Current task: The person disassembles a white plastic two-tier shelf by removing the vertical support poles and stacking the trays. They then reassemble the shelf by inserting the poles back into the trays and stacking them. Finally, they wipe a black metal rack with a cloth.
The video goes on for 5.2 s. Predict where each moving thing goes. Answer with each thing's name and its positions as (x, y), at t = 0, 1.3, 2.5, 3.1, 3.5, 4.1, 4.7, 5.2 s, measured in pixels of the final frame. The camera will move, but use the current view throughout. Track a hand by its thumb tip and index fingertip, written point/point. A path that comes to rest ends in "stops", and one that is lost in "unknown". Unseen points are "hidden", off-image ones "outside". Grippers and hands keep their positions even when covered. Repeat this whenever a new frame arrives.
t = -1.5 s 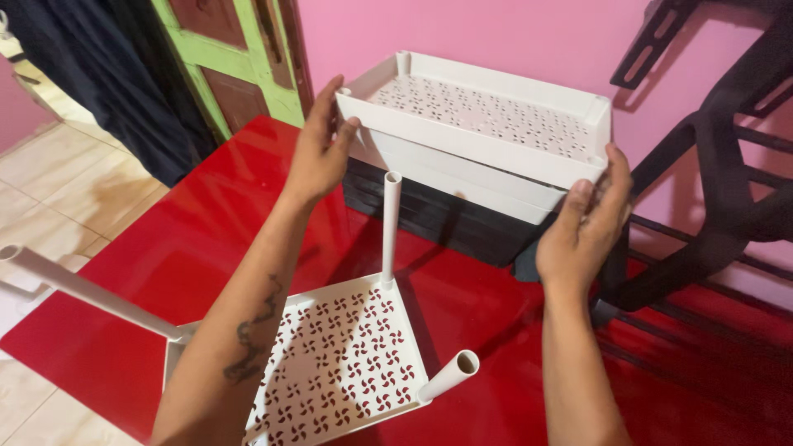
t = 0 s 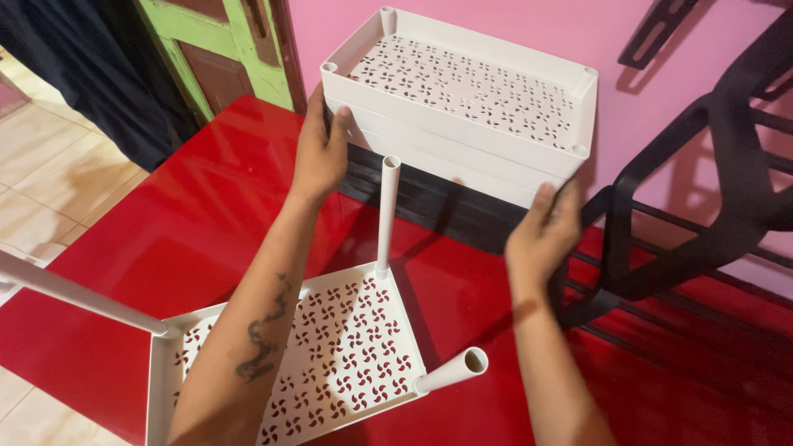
white perforated plastic tray: (295, 357) (295, 357) (339, 375) (320, 438) (342, 371) (351, 387) (354, 389) (362, 383)
white plastic pole: (450, 373) (487, 299) (521, 293) (399, 335) (332, 393) hidden hidden hidden
white plastic pole: hidden outside outside outside outside (188, 404) (205, 390) (213, 388)
left hand: (347, 109)/(330, 76) (441, 373)/(436, 356) (462, 389)/(449, 378) outside/(458, 431) (254, 401)/(242, 372) (284, 405)/(279, 378) (288, 409)/(284, 378) (296, 397)/(287, 375)
right hand: (543, 182)/(569, 159) (472, 320)/(457, 338) (508, 315)/(505, 345) (439, 349)/(424, 330) (378, 387)/(369, 358) (242, 355)/(269, 388) (245, 352)/(266, 390) (258, 367)/(267, 381)

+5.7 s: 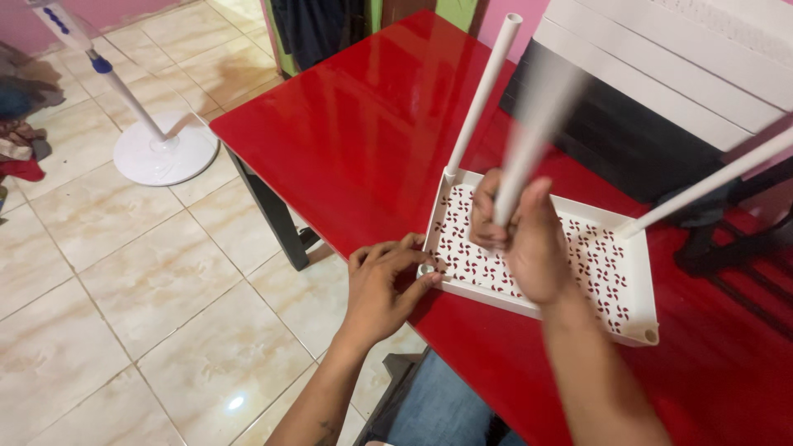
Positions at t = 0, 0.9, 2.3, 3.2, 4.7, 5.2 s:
white perforated plastic tray: (539, 256) (544, 249) (508, 246) (498, 253) (541, 271) (538, 268)
white plastic pole: (530, 142) (535, 291) (516, 290) stops
white plastic pole: (716, 182) (716, 182) (716, 182) outside (544, 303) (499, 282)
white plastic pole: (482, 94) (482, 94) (482, 94) (482, 94) (482, 94) (510, 82)
left hand: (436, 279)/(427, 262) (520, 309)/(508, 275) (648, 239)/(643, 227) (633, 289)/(621, 254) (512, 320)/(501, 274) (464, 179)/(460, 144)
right hand: (534, 187)/(496, 229) (564, 302)/(560, 285) (631, 259)/(630, 246) (703, 227)/(665, 239) (524, 276)/(523, 252) (458, 134)/(462, 139)

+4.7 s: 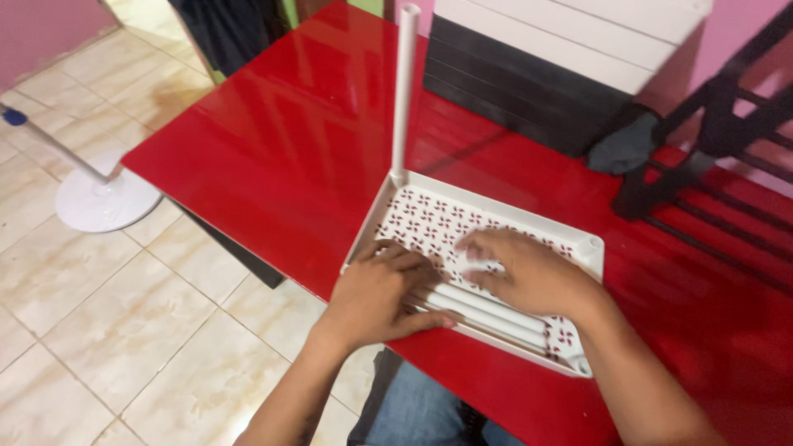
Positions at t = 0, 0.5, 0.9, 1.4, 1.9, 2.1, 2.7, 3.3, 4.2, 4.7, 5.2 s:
white perforated plastic tray: (477, 270) (489, 263) (500, 270) (500, 268) (501, 270) (500, 271) (480, 278) (488, 271) (499, 168) (579, 2) outside
white plastic pole: (481, 304) (440, 286) (440, 286) (440, 286) (440, 286) (440, 286) (440, 286) (440, 286) (440, 286) (440, 286) hidden
white plastic pole: (404, 89) (408, 89) (418, 93) (420, 88) (436, 95) (440, 63) (449, 271) (482, 297) (491, 190) (491, 190) hidden
left hand: (453, 326)/(440, 278) (398, 183)/(390, 148) (401, 194)/(401, 172) (399, 191)/(399, 179) (400, 192)/(400, 176) (403, 190)/(402, 177) (395, 180)/(405, 165) (448, 335)/(452, 270) (416, 226)/(430, 206) (474, 44)/(491, 2) outside
right hand: (467, 275)/(464, 250) (384, 139)/(390, 143) (386, 120)/(403, 159) (398, 116)/(412, 154) (410, 113)/(408, 159) (400, 93)/(413, 141) (501, 294)/(500, 275) (527, 334)/(530, 305) (613, 272)/(630, 245) (725, 130)/(775, 92) (728, 68)/(782, 27)

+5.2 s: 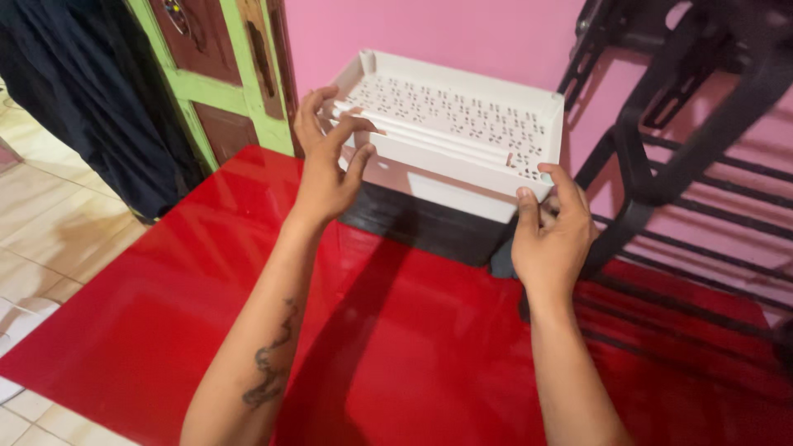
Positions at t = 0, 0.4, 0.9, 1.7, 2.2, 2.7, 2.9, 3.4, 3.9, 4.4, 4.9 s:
black metal rack: (694, 173) (694, 173) (694, 173) (694, 173) (776, 239) (783, 266) (773, 274) (730, 273) (693, 274) (695, 287) (695, 284)
thin black rod: hidden hidden hidden hidden (746, 404) (746, 404) (746, 404) (746, 404) (673, 405) (658, 403) (658, 405)
left hand: (371, 148)/(369, 128) (367, 139)/(368, 121) (377, 140)/(346, 97) (360, 130)/(317, 103) (561, 309)/(558, 278) (542, 336)/(541, 313) (536, 356)/(533, 335) (514, 371)/(521, 350) (507, 371)/(521, 346) (502, 370)/(518, 348) (502, 366)/(515, 342)
right hand: (522, 192)/(542, 166) (511, 186)/(531, 162) (530, 178)/(555, 150) (491, 191)/(558, 158) (612, 350)/(621, 332) (610, 375)/(625, 342) (602, 387)/(617, 354) (545, 373)/(552, 352) (512, 360)/(513, 350) (509, 362)/(512, 355) (508, 366)/(511, 358)

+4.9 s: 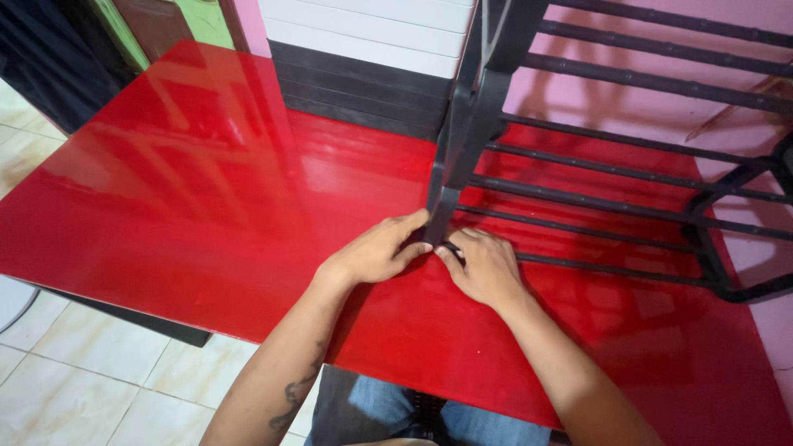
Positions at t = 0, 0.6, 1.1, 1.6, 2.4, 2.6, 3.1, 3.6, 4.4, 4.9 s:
black metal rack: (626, 142) (651, 141) (598, 143) (603, 138) (586, 144) (591, 134) stops
thin black rod: (572, 264) (569, 255) (549, 261) (550, 256) (516, 258) (514, 261) (463, 271) (358, 263) (253, 226) (271, 220)
left hand: (428, 247)/(441, 222) (453, 254)/(433, 241) (700, 294)/(700, 278) (716, 288)/(723, 278) (644, 299)/(663, 289) (619, 296)/(641, 283) (484, 280)/(505, 266) (341, 269)/(346, 250) (239, 238)/(247, 217) (277, 224)/(272, 202)
right hand: (441, 248)/(445, 241) (566, 277)/(569, 272) (735, 304)/(753, 288) (742, 297)/(752, 284) (731, 298)/(763, 284) (705, 307)/(773, 303) (563, 296)/(557, 283) (375, 304)/(377, 290) (296, 268)/(303, 251) (402, 266)/(406, 258)

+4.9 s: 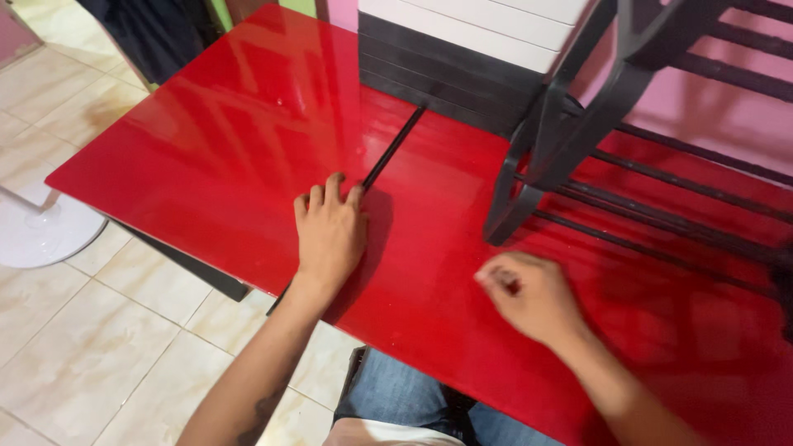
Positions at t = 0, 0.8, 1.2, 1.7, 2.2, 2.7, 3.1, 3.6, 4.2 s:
black metal rack: (657, 142) (716, 166) (720, 177) (718, 176) (737, 180) (737, 180) (728, 167) (735, 170) outside
thin black rod: (657, 254) (667, 262) (669, 263) (670, 266) (669, 270) (676, 260) (633, 253) (633, 255) (658, 275)
left hand: (364, 212)/(362, 189) (516, 257)/(519, 194) (520, 254)/(524, 195) (517, 253)/(520, 198) (524, 259)/(494, 216) (661, 343)/(676, 319) outside outside (638, 290)/(651, 257)
right hand: (485, 274)/(489, 266) (527, 218)/(529, 203) (530, 221)/(530, 205) (527, 225)/(529, 207) (545, 253)/(552, 230) (787, 328)/outside outside outside (784, 330)/outside

